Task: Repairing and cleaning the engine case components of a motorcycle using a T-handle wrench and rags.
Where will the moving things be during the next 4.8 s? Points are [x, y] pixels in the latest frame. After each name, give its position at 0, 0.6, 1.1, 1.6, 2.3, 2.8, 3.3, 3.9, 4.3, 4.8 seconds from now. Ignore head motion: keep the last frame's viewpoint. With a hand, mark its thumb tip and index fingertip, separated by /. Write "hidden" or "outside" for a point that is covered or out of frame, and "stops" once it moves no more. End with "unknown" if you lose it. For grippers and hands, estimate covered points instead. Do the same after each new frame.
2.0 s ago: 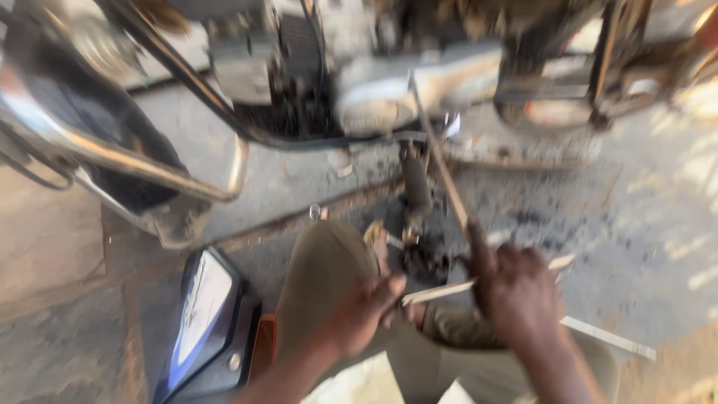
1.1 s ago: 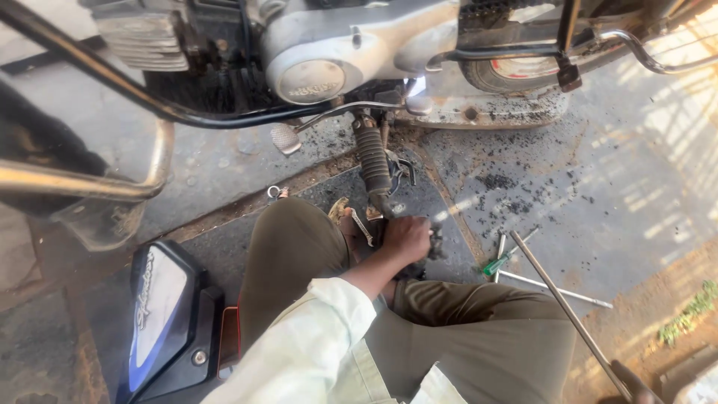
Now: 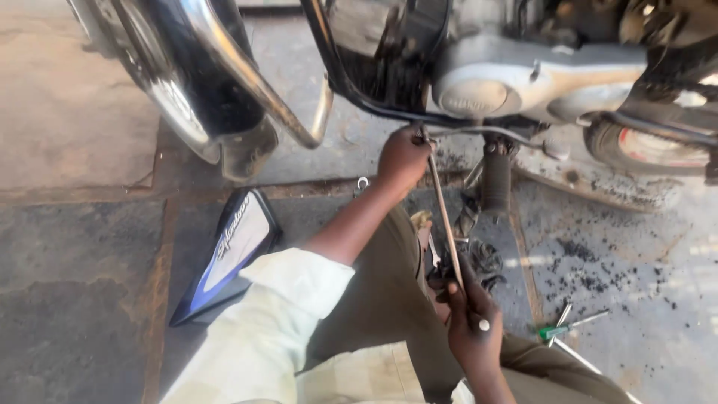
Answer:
steel T-handle wrench: [451, 241] [447, 220] [441, 217] [441, 217] [439, 222] [440, 205] [440, 201] [434, 198] [410, 187] [400, 188]
left hand: [436, 143]/[426, 126] [448, 124]/[435, 128] [448, 125]/[436, 119] [450, 138]/[437, 135] [376, 255]/[375, 206] [397, 203]/[394, 173] [449, 161]/[435, 143] [449, 119]/[442, 119] [423, 110]/[420, 109] [407, 124]/[403, 98]
right hand: [458, 283]/[461, 254] [445, 259]/[441, 238] [434, 255]/[437, 233] [434, 257]/[429, 237] [434, 263]/[425, 249] [437, 244]/[430, 233] [436, 242]/[431, 233] [428, 238]/[421, 236] [407, 230]/[398, 233] [389, 233]/[398, 212]

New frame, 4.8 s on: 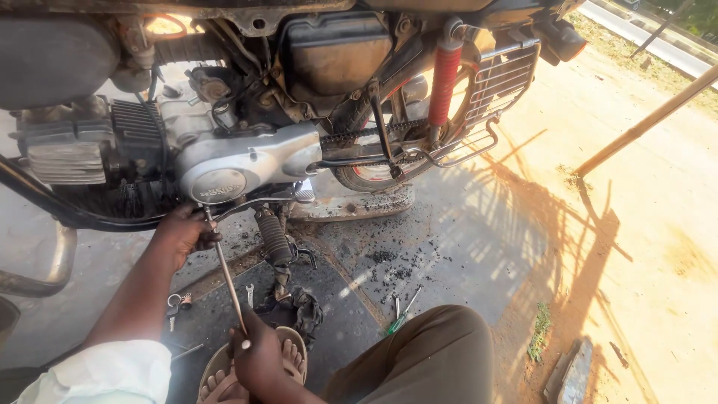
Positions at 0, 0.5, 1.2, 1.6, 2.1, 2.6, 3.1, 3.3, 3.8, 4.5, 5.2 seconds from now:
steel T-handle wrench: [229, 283] [225, 283] [221, 291] [268, 271] [263, 278] [266, 281] [264, 280] [263, 282] [264, 280] [267, 287] [271, 282]
left hand: [213, 226]/[201, 206] [206, 226]/[196, 209] [211, 224]/[196, 206] [288, 298]/[291, 311] [284, 299]/[287, 308] [283, 306]/[286, 304] [280, 306]/[285, 300] [279, 305]/[284, 297] [278, 307]/[284, 296] [277, 303]/[283, 289] [284, 295]/[288, 286]
right hand: [230, 330]/[233, 305] [234, 320]/[221, 318] [223, 345]/[233, 305] [284, 312]/[301, 270] [260, 377]/[261, 349] [291, 353]/[283, 331] [282, 358]/[286, 331] [277, 363]/[271, 338] [283, 356]/[283, 338] [282, 365]/[286, 357] [283, 363]/[285, 345]

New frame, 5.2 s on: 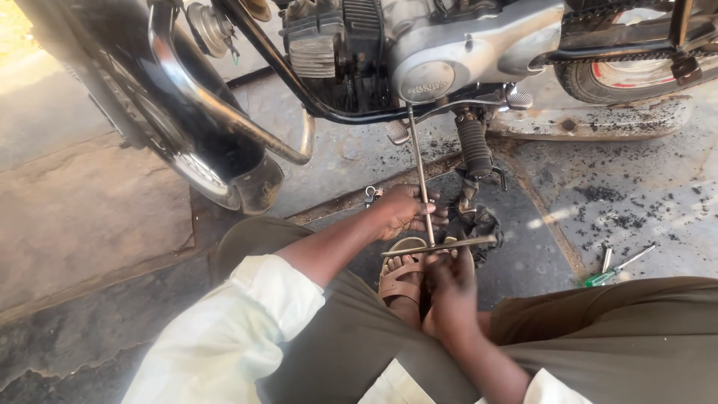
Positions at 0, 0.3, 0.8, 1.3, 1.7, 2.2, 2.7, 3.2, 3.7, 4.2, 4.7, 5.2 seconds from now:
steel T-handle wrench: [423, 187] [428, 187] [421, 182] [473, 203] [485, 210] [549, 233] [593, 212] [550, 176] [529, 211] [502, 245] stops
dark greasy rag: [480, 230] [480, 230] [480, 230] [480, 230] [480, 230] [480, 230] [480, 230] [480, 230] [480, 230] [480, 230] [469, 228] [498, 196]
left hand: [433, 203]/[438, 196] [433, 203]/[439, 194] [433, 209]/[434, 202] [406, 117]/[405, 113] [404, 108]/[405, 104] [407, 109]/[409, 110] [405, 90]/[411, 91] [396, 94]/[401, 94] [395, 96]/[396, 95] [391, 96]/[395, 99] [398, 99]/[398, 102] [412, 135]/[406, 130]
right hand: [424, 265]/[427, 249] [416, 267]/[421, 247] [413, 265]/[428, 238] [417, 265]/[426, 284] [432, 274]/[420, 276] [524, 248]/[510, 256] [559, 223]/[549, 222] [527, 217]/[533, 221] [520, 243]/[524, 244] [513, 240]/[520, 248] [476, 229]/[481, 242] [539, 176]/[530, 177]

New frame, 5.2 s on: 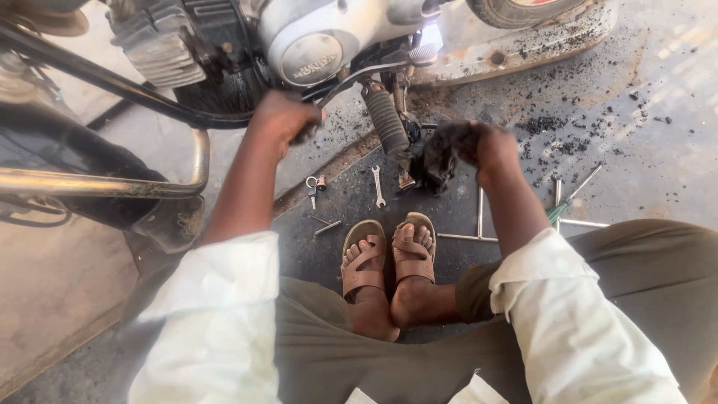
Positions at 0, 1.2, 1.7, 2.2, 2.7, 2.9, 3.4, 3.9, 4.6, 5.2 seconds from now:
dark greasy rag: [443, 155] [231, 318] [242, 305] [287, 266] [271, 289] [267, 279] [260, 295] [264, 280] [216, 290] [346, 191]
long metal bolt: hidden hidden hidden hidden hidden [326, 137] hidden hidden [340, 143] [342, 140]
left hand: [321, 117]/[315, 112] [356, 177]/[353, 145] [368, 163]/[361, 155] [375, 155]/[350, 148] [370, 161]/[358, 164] [354, 136]/[363, 167] [376, 167]/[350, 171] [365, 169]/[349, 148] [352, 158]/[339, 159] [332, 142]/[345, 179]
right hand: [477, 128]/[468, 131] [387, 171]/[379, 149] [394, 165]/[385, 160] [407, 140]/[405, 140] [398, 155]/[391, 156] [386, 156]/[387, 161] [393, 152]/[387, 152] [396, 142]/[390, 142] [387, 147]/[383, 145] [475, 98]/[429, 95]

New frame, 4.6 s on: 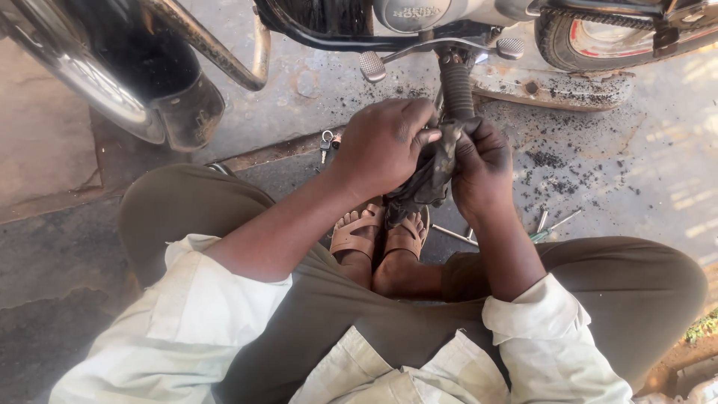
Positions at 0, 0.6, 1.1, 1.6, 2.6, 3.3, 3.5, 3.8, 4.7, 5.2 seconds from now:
dark greasy rag: [432, 171] [481, 148] [429, 180] [420, 160] [408, 161] [420, 174] [417, 163] [423, 165] [408, 180] [409, 163]
long metal bolt: [438, 110] [432, 109] [430, 130] [443, 122] [465, 131] [462, 130] [464, 129] [463, 133] [452, 136] [447, 138]
left hand: [450, 126]/[423, 126] [425, 108]/[415, 148] [428, 121]/[419, 126] [441, 129]/[433, 125] [409, 121]/[406, 130] [415, 112]/[427, 100] [415, 117]/[429, 112] [434, 124]/[437, 121] [413, 140]/[414, 132] [407, 126]/[416, 117]
right hand: [459, 133]/[457, 130] [553, 117]/[516, 100] [457, 124]/[448, 125] [471, 122]/[438, 116] [473, 130]/[457, 126] [461, 139]/[466, 125] [454, 140]/[459, 123] [455, 139]/[462, 125] [442, 155]/[440, 136] [455, 140]/[450, 154]

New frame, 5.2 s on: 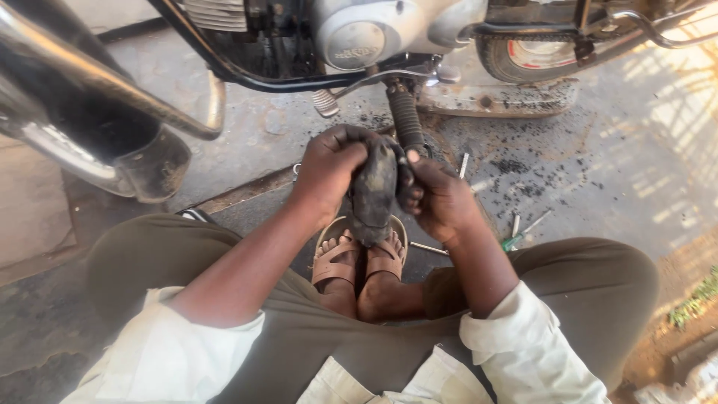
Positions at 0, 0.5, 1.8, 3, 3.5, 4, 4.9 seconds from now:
dark greasy rag: [375, 189] [368, 172] [377, 179] hidden hidden hidden [396, 243]
long metal bolt: [407, 160] [405, 166] [407, 144] hidden hidden hidden hidden
left hand: [368, 154]/[375, 146] [347, 134]/[364, 132] [357, 138]/[376, 128] [373, 152]/[362, 138] unknown
right hand: [415, 162]/[412, 176] [416, 174]/[410, 162] [421, 155]/[423, 137] [321, 160]/[318, 157] unknown

